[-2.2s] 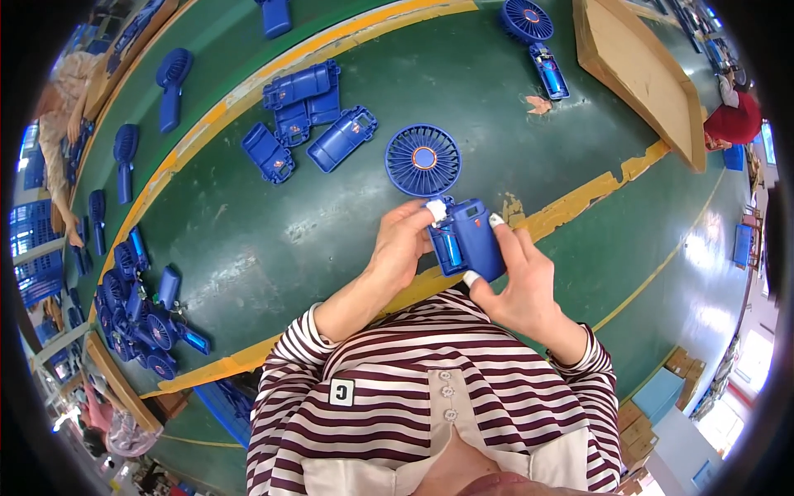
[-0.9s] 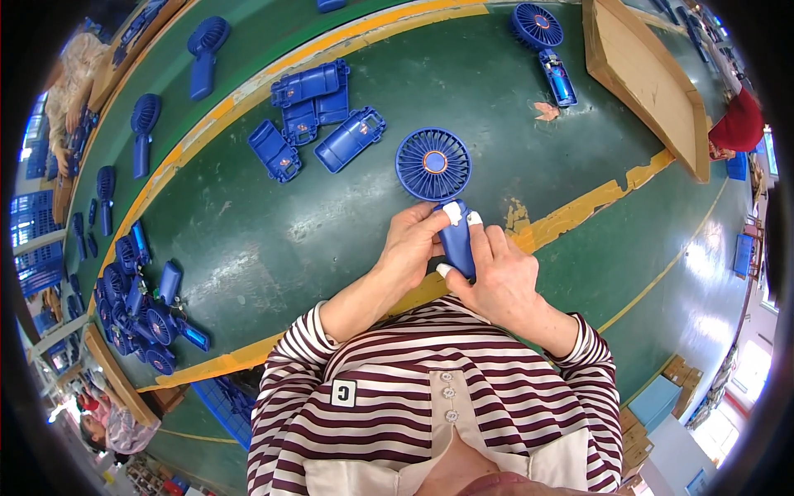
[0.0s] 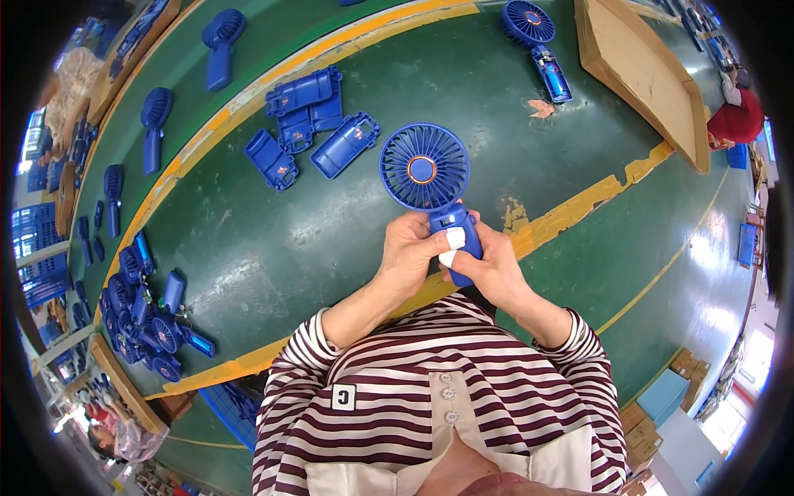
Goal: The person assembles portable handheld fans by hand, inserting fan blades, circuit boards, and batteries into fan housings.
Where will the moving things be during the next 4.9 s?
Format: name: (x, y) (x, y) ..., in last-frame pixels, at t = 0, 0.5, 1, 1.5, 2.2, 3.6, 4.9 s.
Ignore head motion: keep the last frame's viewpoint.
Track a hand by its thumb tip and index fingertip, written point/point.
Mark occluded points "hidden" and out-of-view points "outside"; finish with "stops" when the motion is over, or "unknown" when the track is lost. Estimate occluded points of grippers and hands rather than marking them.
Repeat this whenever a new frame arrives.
blue handheld fan: (435, 196) (304, 126) (202, 51) (216, 42) stops
blue handheld fan: (537, 46) (537, 46) (537, 46) (531, 54) (394, 218) (273, 265) (260, 261)
blue handle cover: (458, 241) (359, 184) hidden hidden hidden hidden hidden
blue handle cover: (300, 92) (300, 92) (300, 92) (300, 92) (300, 92) (300, 92) (315, 233)
left hand: (455, 232)/(460, 208) (353, 149)/(361, 126) (219, 66)/(194, 69) (287, 81)/(291, 72) (412, 244)/(416, 226) (304, 268)/(310, 255) (282, 267)/(293, 253)
right hand: (448, 255)/(446, 240) (440, 216)/(430, 195) (548, 109)/(573, 91) (525, 97)/(556, 68) (414, 269)/(432, 213) (323, 281)/(306, 256) (345, 239)/(320, 198)

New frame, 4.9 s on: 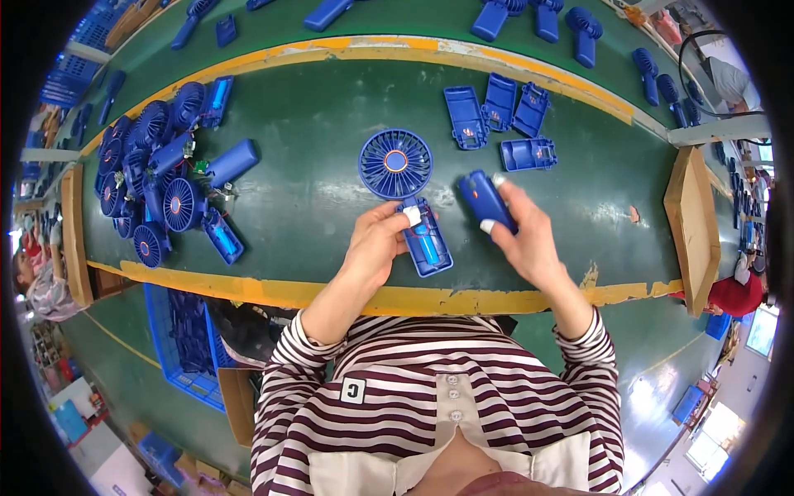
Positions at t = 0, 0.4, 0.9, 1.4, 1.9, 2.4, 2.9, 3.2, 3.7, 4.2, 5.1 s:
blue handheld fan: (406, 193) (411, 202) (415, 198) (415, 194) (417, 194) (410, 196) (418, 200) (419, 200) (356, 95) outside (510, 1)
blue handle cover: (486, 203) (493, 234) (445, 246) (431, 236) (433, 239) (434, 240) (442, 243) (442, 243) (364, 154) hidden hidden
blue handle cover: (226, 30) (226, 30) (226, 30) (226, 30) (226, 30) (226, 30) (226, 30) (226, 30) (226, 30) (226, 30) (359, 14)
blue handle cover: (259, 4) (259, 4) (259, 4) (259, 4) (259, 4) (259, 4) (259, 4) (259, 4) (259, 4) (259, 4) (443, 53)
left hand: (413, 212)/(422, 206) (418, 218)/(428, 211) (403, 204)/(426, 207) (401, 201)/(426, 204) (427, 211)/(438, 214) (423, 211)/(431, 208) (437, 231)/(441, 210) (441, 233)/(442, 210) (368, 123)/(370, 110) (442, 2)/outside (380, 43)/(384, 22)
right hand: (492, 223)/(501, 179) (498, 256)/(511, 224) (450, 264)/(465, 225) (435, 257)/(449, 217) (431, 256)/(445, 222) (434, 253)/(445, 237) (430, 256)/(435, 250) (432, 255)/(435, 247) (409, 237)/(410, 213) (408, 236)/(408, 219) outside

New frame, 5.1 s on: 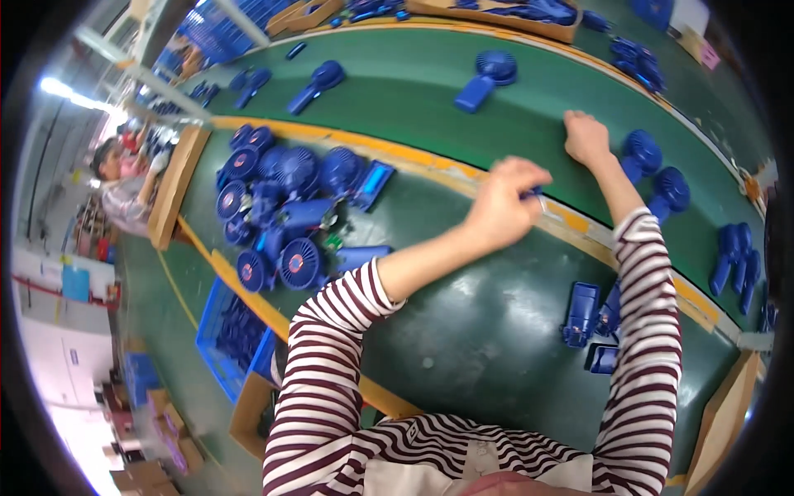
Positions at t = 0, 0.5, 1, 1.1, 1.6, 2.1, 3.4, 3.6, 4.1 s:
blue handle cover: (530, 191) (523, 348) (538, 349) (550, 344) (614, 294) (598, 381) stops
blue handle cover: (604, 223) (626, 298) (640, 395) stops
blue handle cover: (581, 314) (581, 314) (581, 314) (581, 314) (645, 287) (651, 293) stops
round blue fan head: (340, 170) (340, 170) (307, 148) (301, 144) (362, 224) (560, 365) (570, 366) (573, 388) (534, 370)
blue fan handle with battery: hidden hidden hidden hidden (368, 299) (493, 326) (474, 396) (469, 397) (481, 411)
left hand: (532, 206)/(543, 183) (494, 302)/(496, 268) (315, 171)/(285, 143) (306, 162)/(277, 136) (385, 278)/(346, 198) (539, 387)/(563, 350) (481, 388)/(496, 382) (486, 374)/(489, 382) (493, 417)/(506, 395)
right hand: (574, 136)/(569, 120) (618, 326)/(625, 283) (474, 368)/(480, 338) (467, 347)/(476, 313) (537, 290)/(575, 264) (596, 384)/(613, 364) (567, 385)/(592, 350) (575, 422)/(588, 354) (535, 356)/(540, 341)

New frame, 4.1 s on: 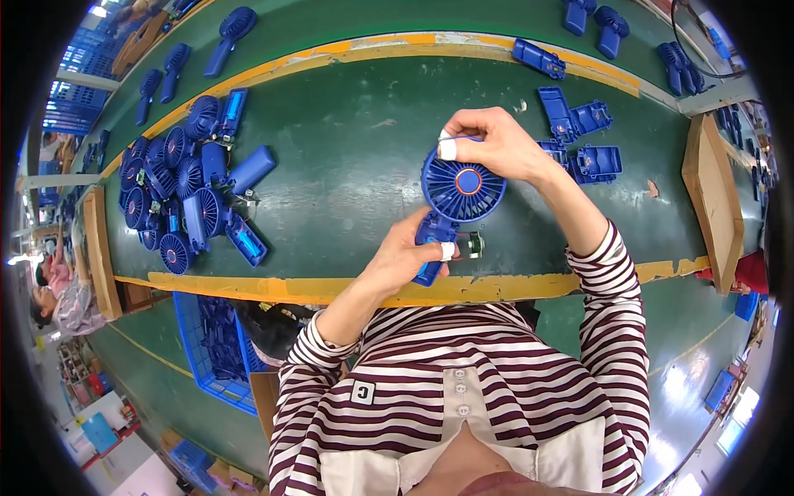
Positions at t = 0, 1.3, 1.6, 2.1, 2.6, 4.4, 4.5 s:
round blue fan head: (464, 181) (442, 175) (444, 176) (428, 158) (439, 162) (432, 165) (433, 165)
blue fan handle with battery: (433, 248) (429, 262) (432, 262) (441, 245) (455, 247) (451, 253) (451, 253)
left hand: (449, 246)/(451, 220) (434, 216)/(444, 223) (441, 219)/(449, 226) (427, 202)/(444, 199) (432, 200)/(448, 208) (439, 210)/(452, 213) (444, 214)/(454, 215)
right hand: (445, 154)/(447, 144) (445, 219)/(448, 208) (452, 224)/(451, 216) (462, 238)/(458, 231) (471, 233)/(468, 216) stops

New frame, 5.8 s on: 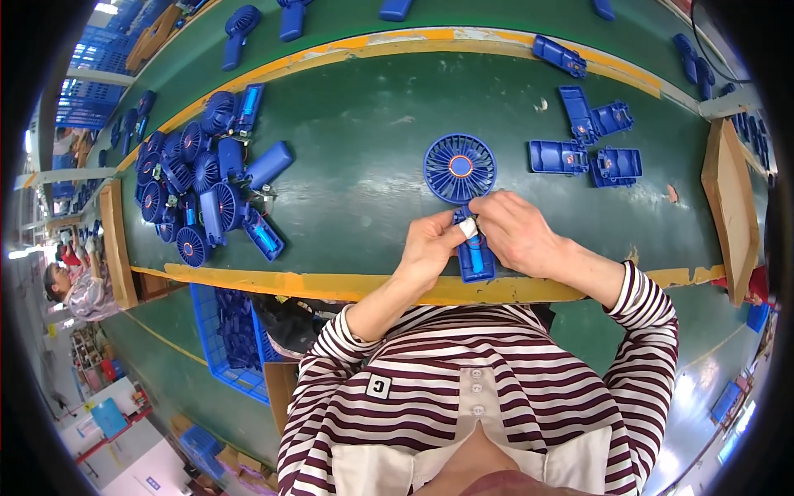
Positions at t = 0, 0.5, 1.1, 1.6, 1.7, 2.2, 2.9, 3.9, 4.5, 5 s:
blue handle cover: (557, 157) (557, 157) (557, 157) (557, 157) (557, 157) (557, 157) (557, 157) (519, 196) (509, 236) (476, 240)
round blue fan head: (459, 169) (466, 162) (425, 150) (440, 162) (433, 161) (439, 163) (452, 176) (432, 166) stops
blue fan handle with battery: (474, 253) (479, 248) (468, 227) (473, 240) (472, 240) (470, 241) (476, 251) (464, 243) stops
left hand: (470, 225)/(477, 220) (467, 220)/(476, 212) (449, 200)/(454, 188) (456, 209)/(462, 198) (454, 209)/(459, 196) (460, 213)/(465, 198) (466, 225)/(469, 210) (457, 217)/(466, 211) (455, 209)/(471, 211) (442, 196)/(470, 206)
right hand: (488, 234)/(484, 222) (487, 232)/(481, 216) (467, 268)/(472, 220) (490, 273)/(482, 231) (491, 260)/(489, 210) (486, 249)/(481, 209) (493, 248)/(489, 211) (531, 223)/(549, 188) (508, 271)/(524, 221) (476, 278)/(490, 225)

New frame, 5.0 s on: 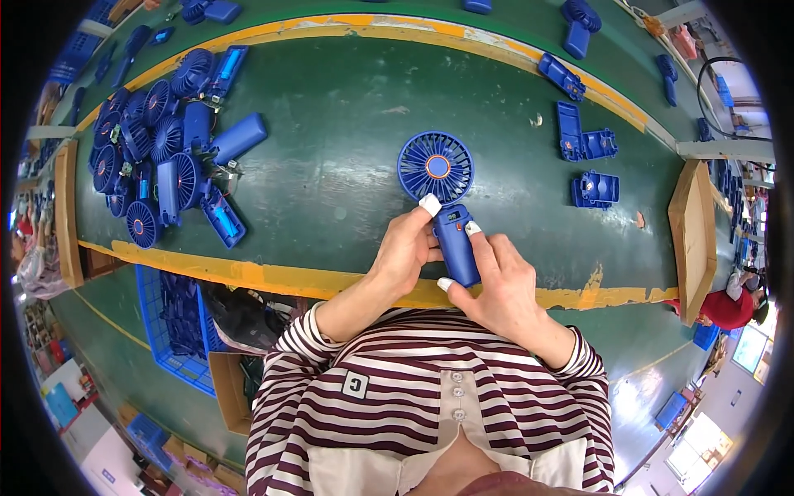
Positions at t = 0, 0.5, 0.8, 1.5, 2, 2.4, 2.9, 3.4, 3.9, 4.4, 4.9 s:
blue handle cover: (457, 244) (456, 244) (458, 244) (459, 237) (403, 107) hidden hidden hidden hidden hidden hidden
round blue fan head: (435, 167) (435, 166) (433, 164) (419, 160) (383, 32) outside outside stops
blue fan handle with battery: (453, 250) (453, 251) (454, 251) (454, 246) (398, 117) outside outside stops
blue fan handle with battery: (169, 192) (169, 192) (169, 192) (169, 192) (169, 192) (169, 192) (167, 181) (155, 175) (428, 152) (396, 222) (384, 205)
round blue fan head: hidden hidden hidden (165, 140) (165, 140) (165, 140) (165, 140) (165, 140) (309, 163) (487, 140) (477, 136)
left hand: (429, 195)/(454, 209) (440, 204)/(458, 212) (452, 208)/(458, 213) (456, 226)/(459, 205) (412, 74)/(409, 66) outside (193, 178)/(159, 170) (150, 191)/(141, 176) (405, 186)/(408, 123) (367, 223)/(382, 217) (391, 205)/(369, 176)
right hand: (453, 282)/(475, 231) (451, 282)/(472, 233) (451, 283)/(470, 232) (449, 247)/(451, 229) (443, 218)/(445, 186) (448, 221)/(446, 200) (455, 201)/(452, 182) (458, 197)/(453, 178) (507, 165)/(502, 145) (513, 175)/(527, 150) (453, 155)/(508, 105)

